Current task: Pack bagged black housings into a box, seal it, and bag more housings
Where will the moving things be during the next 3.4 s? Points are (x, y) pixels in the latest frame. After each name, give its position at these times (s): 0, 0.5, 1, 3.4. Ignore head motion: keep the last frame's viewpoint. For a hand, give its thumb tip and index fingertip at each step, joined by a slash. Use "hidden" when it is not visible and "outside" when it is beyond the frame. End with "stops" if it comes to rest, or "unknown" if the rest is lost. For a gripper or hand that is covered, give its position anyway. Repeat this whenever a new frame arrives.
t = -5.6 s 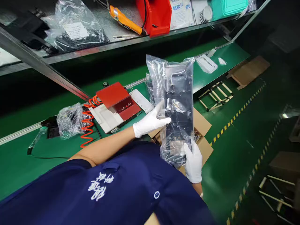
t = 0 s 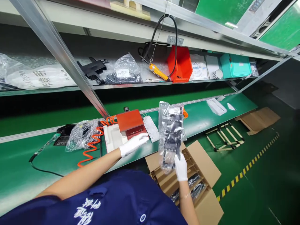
bagged black housing: (171, 136) (183, 161) (187, 166) (185, 186)
left hand: (151, 139)/(151, 136) (184, 151)/(184, 135) (185, 174)/(183, 144) (165, 167)/(162, 165)
right hand: (176, 154)/(175, 151) (185, 195)/(185, 187) (189, 202)/(187, 190) (182, 192)/(180, 192)

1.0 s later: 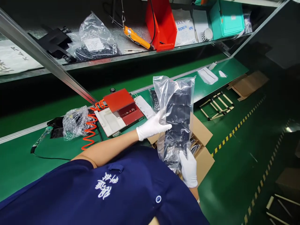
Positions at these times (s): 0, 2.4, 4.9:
bagged black housing: (177, 125) (182, 148) hidden
bagged black housing: hidden (179, 101) (168, 121)
left hand: (173, 127)/(171, 106) (157, 129)/(157, 131) (163, 100)/(161, 99)
right hand: (181, 150)/(180, 145) (180, 152)/(179, 153) (175, 145)/(173, 146)

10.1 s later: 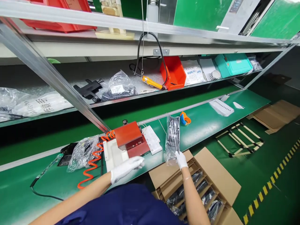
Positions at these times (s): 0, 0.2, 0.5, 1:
bagged black housing: (172, 139) (172, 151) (176, 169) (181, 175)
left hand: (146, 159)/(148, 161) (155, 150)/(156, 145) (170, 157)/(172, 140) (175, 169)/(178, 152)
right hand: (175, 150)/(174, 154) (176, 175)/(174, 178) (184, 209)/(183, 210) outside/(190, 224)

